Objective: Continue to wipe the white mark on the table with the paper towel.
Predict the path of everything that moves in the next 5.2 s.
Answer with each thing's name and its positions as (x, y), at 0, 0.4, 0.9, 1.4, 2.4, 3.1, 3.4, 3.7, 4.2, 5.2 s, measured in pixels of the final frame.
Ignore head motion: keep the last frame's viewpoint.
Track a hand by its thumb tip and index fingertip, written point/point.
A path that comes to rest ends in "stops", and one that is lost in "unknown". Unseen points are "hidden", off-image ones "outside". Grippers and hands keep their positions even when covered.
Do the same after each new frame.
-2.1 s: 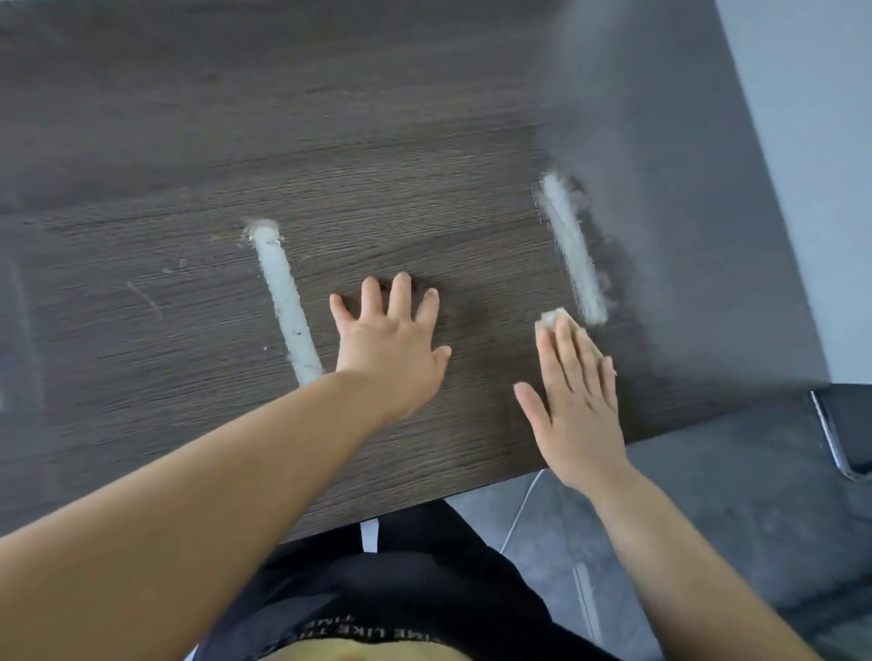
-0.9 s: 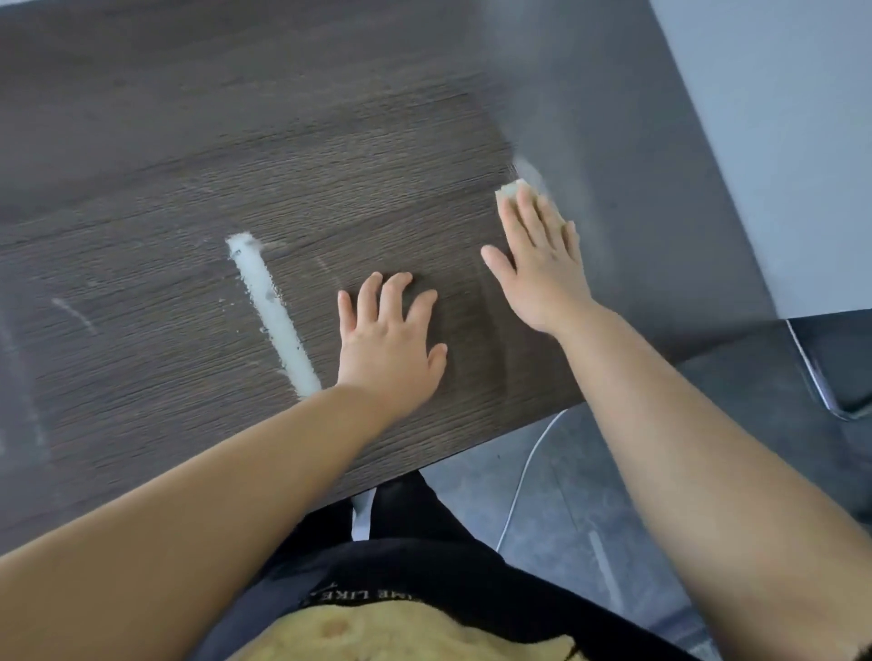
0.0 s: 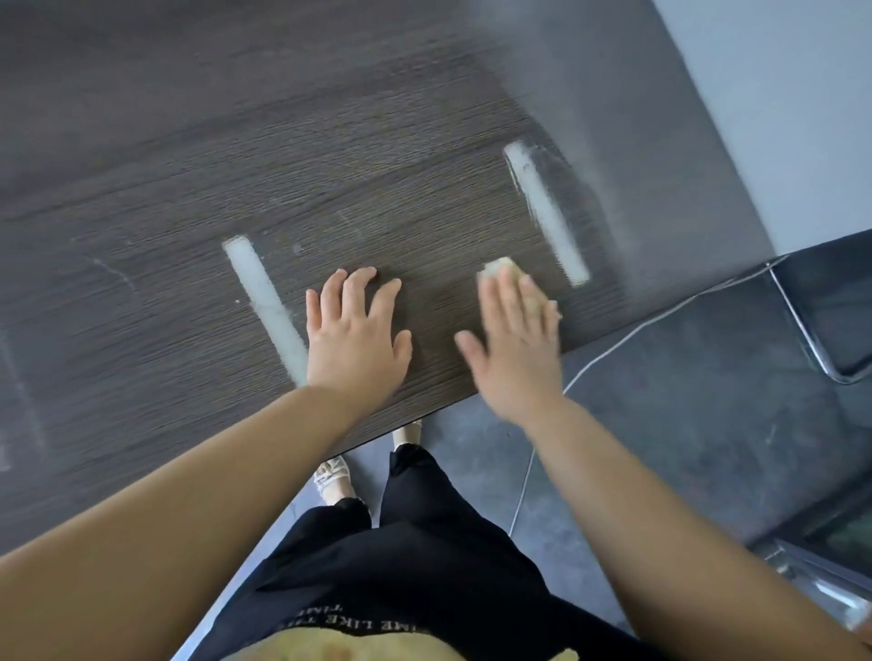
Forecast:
folded tan paper towel: (500, 270) (413, 267) (224, 433) (198, 504) (198, 418) (257, 309) (148, 393) (132, 239) (115, 245) (322, 375)
left hand: (405, 327)/(392, 273) (197, 394)/(190, 347) (145, 448)/(132, 400) (140, 467)/(125, 417) (148, 464)/(130, 414) (107, 464)/(89, 414) (80, 466)/(55, 416) (81, 468)/(56, 410) (79, 468)/(54, 411) (137, 505)/(130, 462)
right hand: (460, 325)/(488, 272) (395, 319)/(409, 264) (246, 441)/(229, 403) (206, 500)/(208, 497) (195, 486)/(219, 401) (246, 372)/(265, 302) (169, 464)/(179, 392) (122, 302)/(155, 226) (109, 308)/(130, 241) (294, 446)/(333, 376)

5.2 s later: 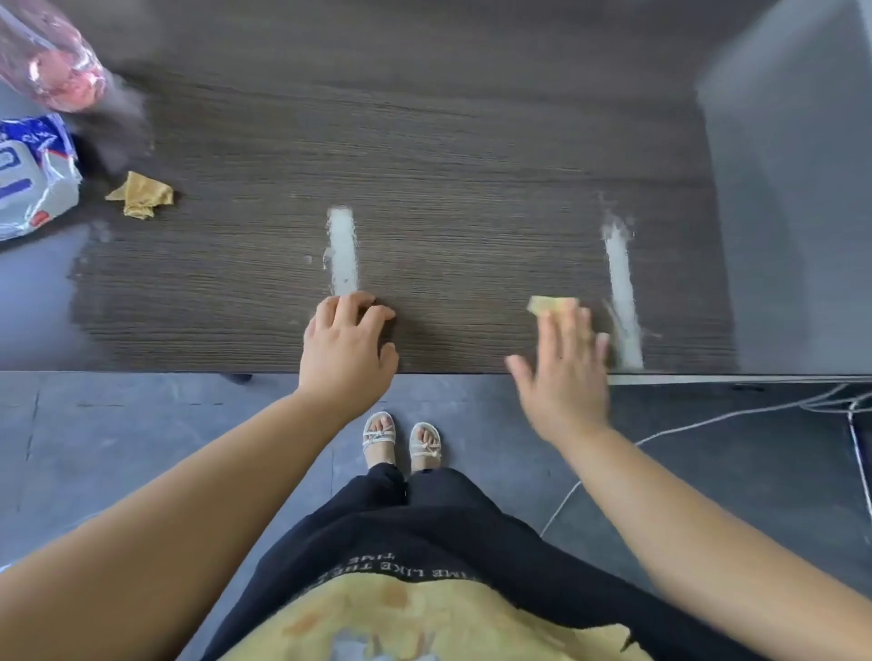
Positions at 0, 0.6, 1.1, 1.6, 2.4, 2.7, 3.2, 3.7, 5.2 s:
folded tan paper towel: (550, 307) (405, 288) (317, 247) (297, 216) (282, 201) (298, 100) (219, 103) (192, 116) (181, 289)
crumpled yellowish used wipe: (142, 194) (142, 194) (142, 194) (142, 194) (170, 196) (160, 195) (67, 226) (44, 264) (61, 330)
left hand: (386, 341)/(385, 310) (301, 369)/(281, 333) (188, 332)/(177, 299) (177, 292)/(169, 256) (154, 200)/(151, 180) (133, 188)/(148, 184) (57, 209)/(56, 215) (33, 249)/(36, 250) (54, 324)/(50, 319)
right hand: (510, 351)/(545, 314) (388, 345)/(411, 280) (316, 301)/(318, 249) (295, 265)/(303, 216) (268, 259)/(284, 202) (285, 143)/(300, 99) (221, 141)/(217, 103) (197, 151)/(190, 119) (185, 333)/(192, 294)

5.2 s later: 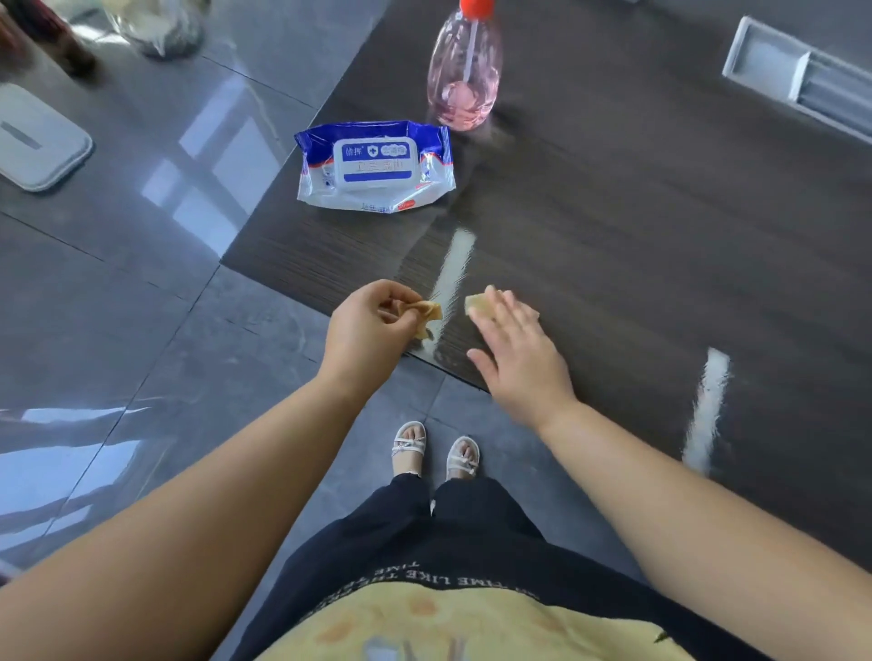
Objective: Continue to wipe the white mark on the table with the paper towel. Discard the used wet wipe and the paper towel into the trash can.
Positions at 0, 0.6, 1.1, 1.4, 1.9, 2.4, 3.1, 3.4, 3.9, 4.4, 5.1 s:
folded tan paper towel: (478, 305) (537, 397) (728, 492) (701, 441) (628, 384) (508, 281) (390, 164) (324, 145) (237, 115) (280, 160) hidden
crumpled yellowish used wipe: (425, 316) (548, 385) (664, 440) (702, 432) (620, 406) hidden hidden hidden hidden hidden hidden
blue and white wet wipe pack: (376, 165) (376, 165) (376, 165) (376, 165) (376, 165) (376, 165) (365, 162) (331, 157) (242, 124) (272, 162) hidden
left hand: (417, 307)/(424, 305) (531, 373)/(541, 371) (645, 421)/(653, 421) (676, 410)/(695, 405) (616, 383)/(622, 376) (365, 198)/(351, 182) (367, 158)/(366, 147) (329, 116)/(333, 129) (230, 108)/(224, 103) (282, 149)/(269, 158) (322, 136)/(327, 144)
right hand: (471, 346)/(475, 310) (539, 424)/(527, 398) (748, 509)/(728, 490) (709, 440)/(724, 412) (616, 389)/(637, 368) (513, 273)/(516, 254) (397, 156)/(405, 143) (333, 129)/(344, 119) (322, 125)/(321, 110) (337, 87)/(340, 73) (336, 86)/(343, 72)

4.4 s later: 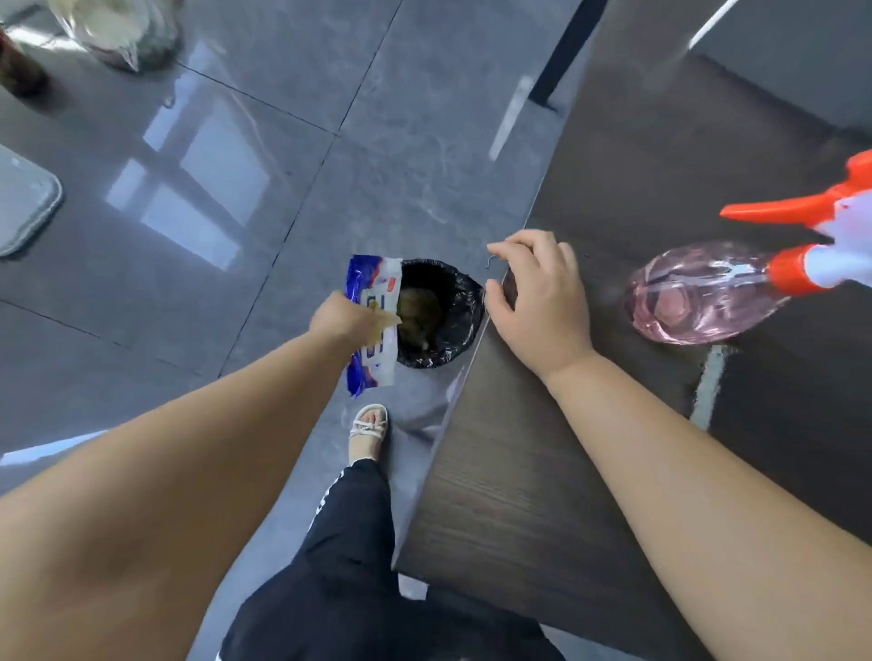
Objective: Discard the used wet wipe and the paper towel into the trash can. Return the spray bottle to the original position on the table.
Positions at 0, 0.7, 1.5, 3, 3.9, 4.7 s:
pink spray bottle with orange trigger: (708, 292) (708, 292) (705, 288) outside outside outside
left hand: (388, 311)/(365, 314) (440, 294)/(443, 300) (566, 412)/(577, 326) outside outside outside
right hand: (497, 277)/(494, 253) (498, 280)/(501, 253) (663, 292)/(735, 267) outside outside outside

